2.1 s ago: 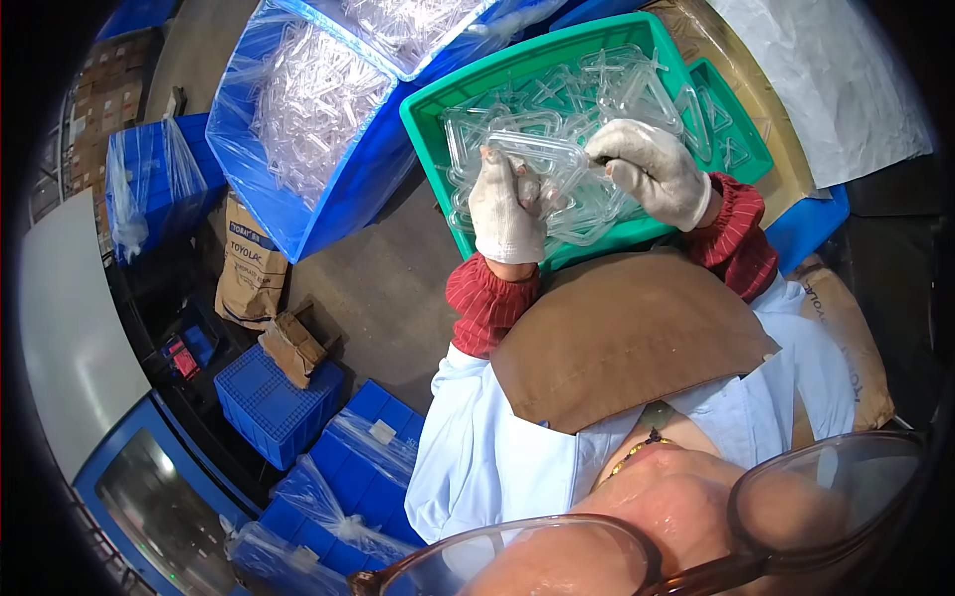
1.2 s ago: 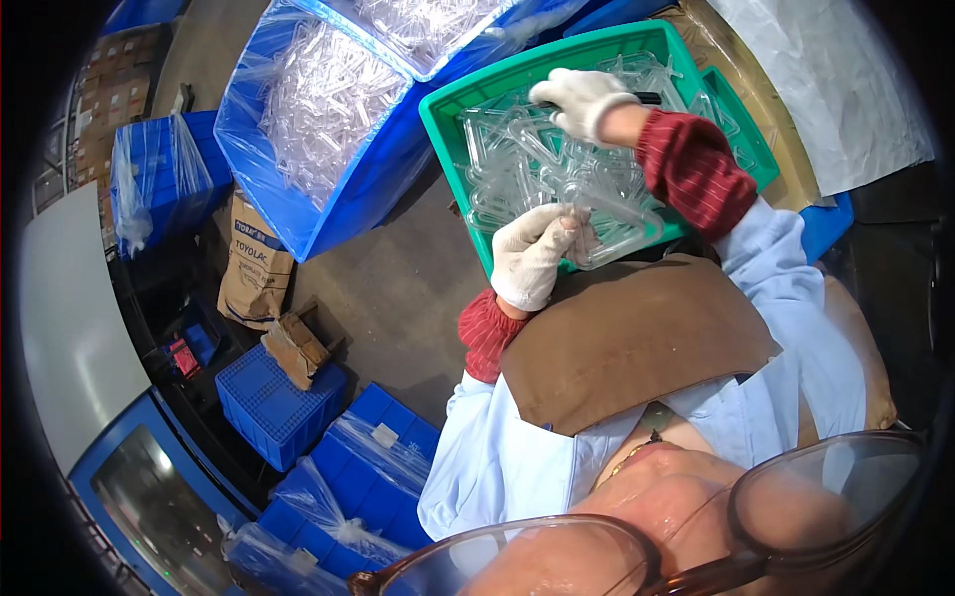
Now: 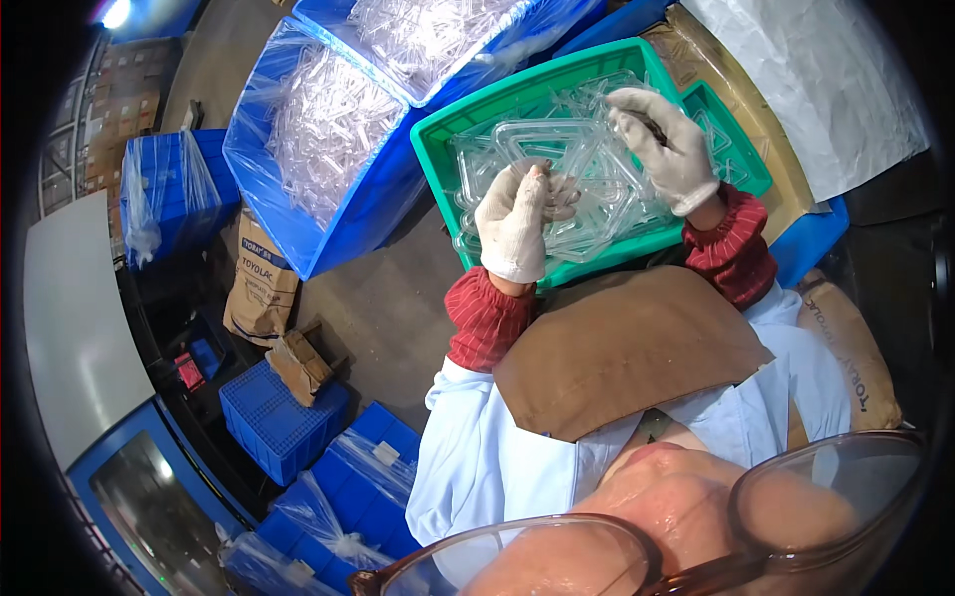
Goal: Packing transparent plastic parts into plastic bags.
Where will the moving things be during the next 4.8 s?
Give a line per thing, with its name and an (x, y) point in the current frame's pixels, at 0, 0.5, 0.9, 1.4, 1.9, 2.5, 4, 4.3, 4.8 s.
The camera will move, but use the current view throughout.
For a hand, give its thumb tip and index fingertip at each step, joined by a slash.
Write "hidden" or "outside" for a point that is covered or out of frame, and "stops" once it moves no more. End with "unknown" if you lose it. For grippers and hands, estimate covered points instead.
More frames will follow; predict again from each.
black-handled trimming knife: (654, 131) (639, 156) (612, 159) (605, 160) (609, 167) (595, 182) (606, 103) (614, 100) (633, 93)
clear triangular plastic part: (546, 156) (554, 165) (533, 161) (572, 196) (576, 201) (545, 182) (573, 262) hidden hidden
clear branched plastic sprue: hidden hidden hidden hidden hidden hidden hidden (552, 110) (578, 105)
left hand: (532, 175)/(546, 166) (525, 174)/(545, 174) (500, 177)/(515, 164) (584, 197)/(579, 162) (549, 169)/(566, 171) (502, 161)/(531, 172) (537, 239)/(551, 240) (332, 162)/(349, 155) (571, 135)/(548, 77)
right hand: (623, 122)/(614, 111) (605, 158)/(608, 161) (569, 166)/(565, 162) (575, 175)/(584, 179) (574, 175)/(583, 175) (598, 189)/(586, 175) (512, 125)/(515, 119) (550, 82)/(550, 72) (599, 89)/(601, 71)

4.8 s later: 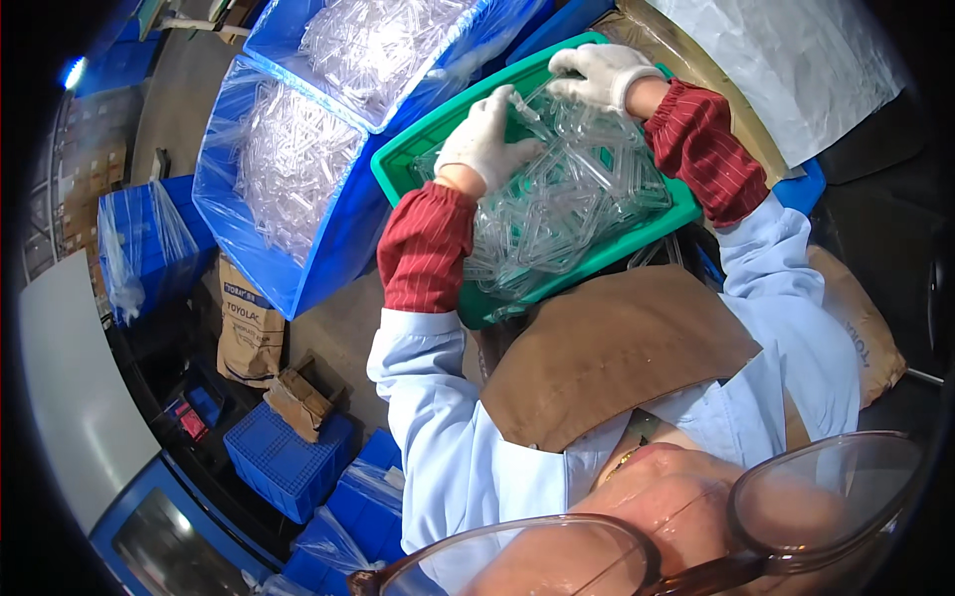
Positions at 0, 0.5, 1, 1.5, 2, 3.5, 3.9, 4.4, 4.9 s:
green plastic tray: (537, 179) (537, 179) (537, 179) (613, 147) (590, 121) (605, 163) (606, 166) (604, 150) (604, 150)
black-handled trimming knife: (595, 93) (614, 83) (724, 120) (802, 169) hidden (718, 111) (728, 126) (747, 159) hidden
clear branched plastic sprue: (540, 113) (581, 97) (620, 93) (771, 87) hidden hidden hidden hidden hidden
clear branched plastic sprue: hidden hidden hidden hidden hidden (611, 135) (639, 87) (667, 105) hidden
left hand: (536, 144)/(506, 88) (551, 128)/(558, 111) (613, 115)/(604, 65) (568, 106)/(578, 90) (551, 101)/(566, 81) (559, 132)/(567, 109) (530, 131)/(529, 109) (616, 155)/(602, 99) (542, 150)/(552, 149)
right hand: (560, 94)/(560, 74) (603, 99)/(596, 84) (623, 110)/(627, 81) (799, 110)/(784, 87) (868, 446)/(870, 434) (635, 123)/(629, 113) (676, 90)/(673, 75) (723, 117)/(711, 107) (846, 379)/(849, 379)

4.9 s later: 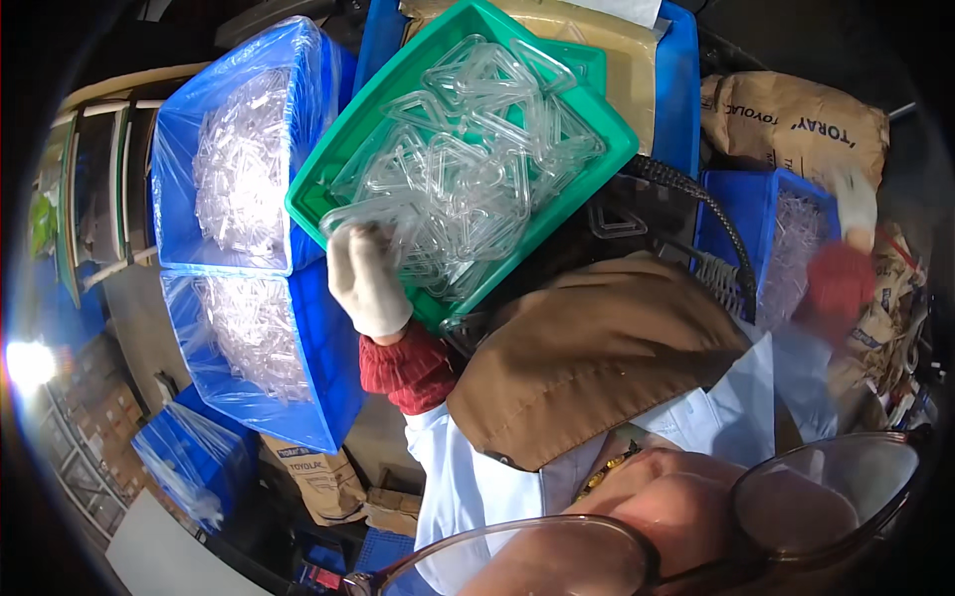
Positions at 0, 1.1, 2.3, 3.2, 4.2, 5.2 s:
black-handled trimming knife: hidden hidden (450, 138) (460, 99) (405, 152) (430, 70)
clear triangular plastic part: (373, 226) (372, 169) (392, 178) (353, 154) (382, 183) (238, 310)
left hand: (367, 223)/(376, 213) (324, 185)/(346, 162) (350, 183)/(387, 182) (333, 176)/(355, 160) (362, 189)/(391, 186) (244, 309)/(254, 289)
right hand: (839, 174)/(843, 172) (433, 169)/(439, 199) (422, 145)/(424, 148) (432, 160)/(380, 159) (400, 147)/(394, 139) (410, 103)/(421, 101)

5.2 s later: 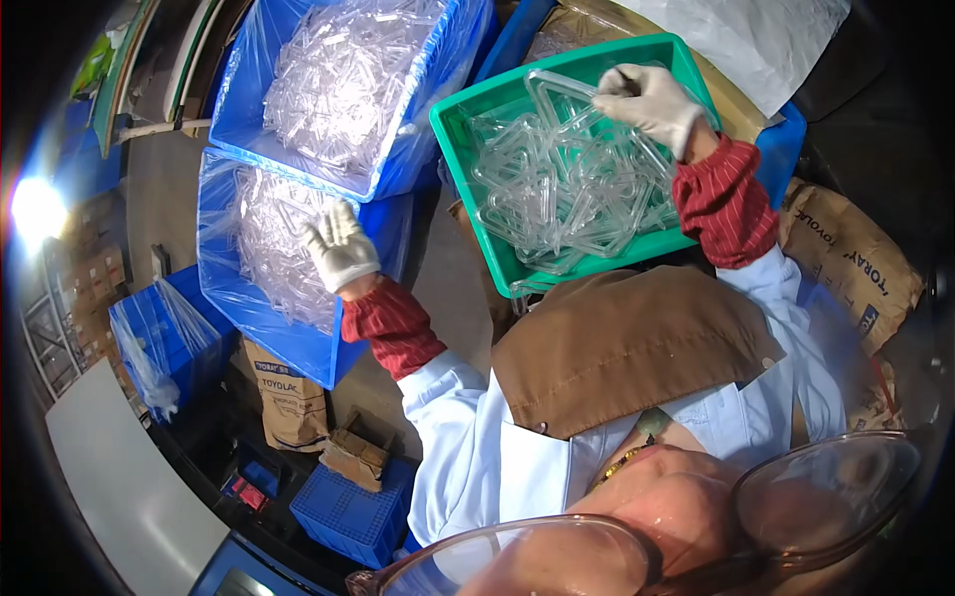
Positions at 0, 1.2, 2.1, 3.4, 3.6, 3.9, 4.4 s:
black-handled trimming knife: (627, 86) (595, 157) (636, 93) (619, 170) (604, 145) (594, 160) (643, 119)
clear triangular plastic part: (564, 104) (552, 170) (488, 185) hidden hidden hidden hidden
clear triangular plastic part: hidden hidden hidden (547, 153) (548, 169) (548, 174) (436, 192)
left hand: (309, 226)/(323, 207) (548, 166)/(563, 165) (479, 169)/(484, 165) (491, 146)/(520, 145) (490, 147)/(517, 167) (498, 148)/(525, 170) (393, 194)/(407, 204)
right hand: (596, 106)/(602, 107) (598, 158)/(579, 136) (572, 105)/(567, 100) (597, 168)/(583, 158) (610, 152)/(586, 141) (604, 165)/(581, 152) (548, 122)/(544, 108)

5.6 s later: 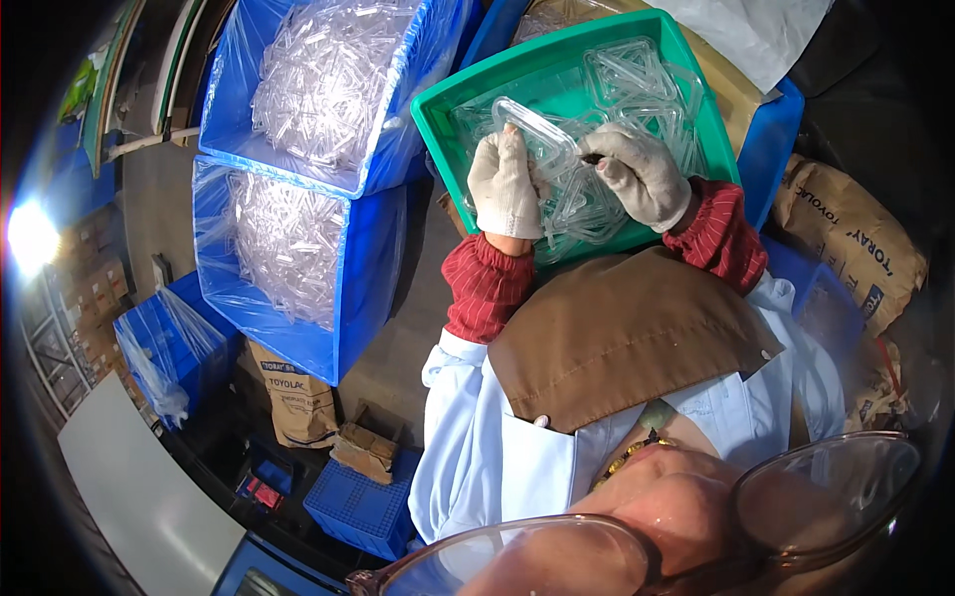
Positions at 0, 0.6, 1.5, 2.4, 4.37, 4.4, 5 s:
black-handled trimming knife: (594, 158) (573, 120) (551, 83) (600, 147) (620, 122) (622, 122) (593, 151)
clear triangular plastic part: (534, 140) (615, 212) hidden hidden hidden hidden hidden
clear triangular plastic part: hidden hidden (519, 105) (536, 157) hidden hidden hidden
clear triangular plastic part: hidden hidden hidden hidden (548, 119) (552, 123) (532, 151)
left hand: (508, 129)/(525, 144) (580, 176)/(579, 182) (309, 260)/(315, 246) (483, 133)/(514, 147) (320, 221)/(330, 202) (353, 197)/(357, 176) (492, 130)/(515, 152)
right hand: (601, 165)/(584, 148) (595, 134)/(581, 120) (529, 108)/(537, 94) (604, 155)/(584, 139) (566, 113)/(564, 110) (564, 115)/(564, 117) (593, 162)/(578, 140)

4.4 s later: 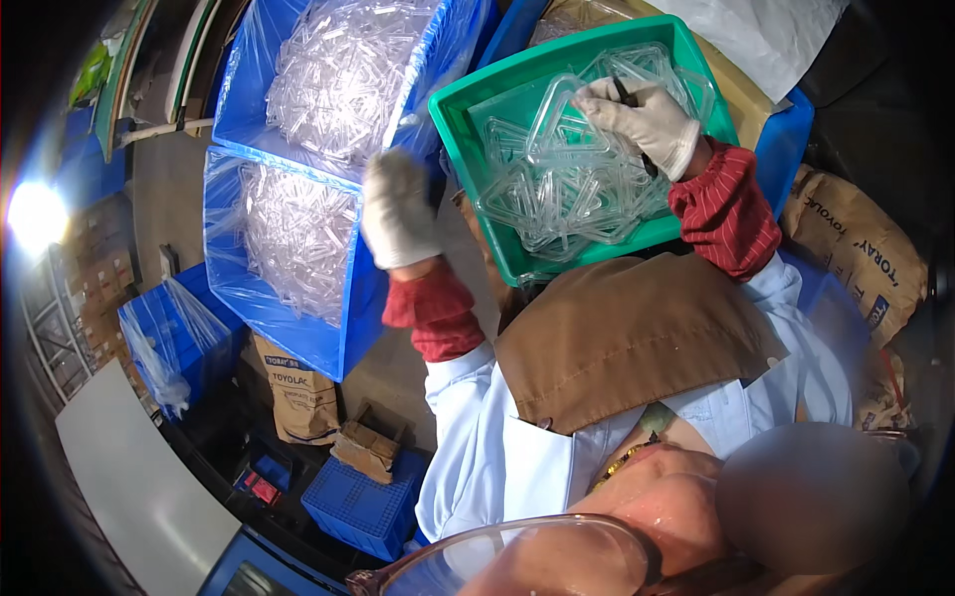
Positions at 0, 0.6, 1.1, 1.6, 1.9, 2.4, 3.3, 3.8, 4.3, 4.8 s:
black-handled trimming knife: (636, 124) (607, 150) (598, 147) (517, 118) (556, 79) (642, 107) (581, 110) (583, 70) (650, 97) (641, 114)
clear triangular plastic part: (567, 122) (547, 149) (552, 152) (599, 221) (366, 138) hidden hidden hidden hidden hidden
clear triangular plastic part: hidden hidden hidden hidden (521, 98) (555, 147) (593, 188) (550, 194) hidden hidden
clear triangular plastic part: hidden hidden hidden hidden hidden hidden hidden (550, 98) (588, 82) (539, 110)
left hand: (368, 190)/(372, 170) (509, 128)/(531, 150) (545, 153)/(568, 164) (546, 209)/(562, 201) (351, 139)/(369, 129) (528, 127)/(546, 144) (551, 165)/(576, 177) (516, 191)/(527, 185) (446, 113)/(462, 100) (514, 150)/(530, 147)
right hand: (579, 115)/(579, 117) (608, 160)/(593, 139) (605, 129)/(595, 112) (527, 130)/(531, 118) (533, 95)/(548, 94) (606, 113)/(597, 114) (568, 117)/(570, 102) (558, 85)/(560, 72) (610, 92)/(615, 74) (606, 109)/(595, 99)

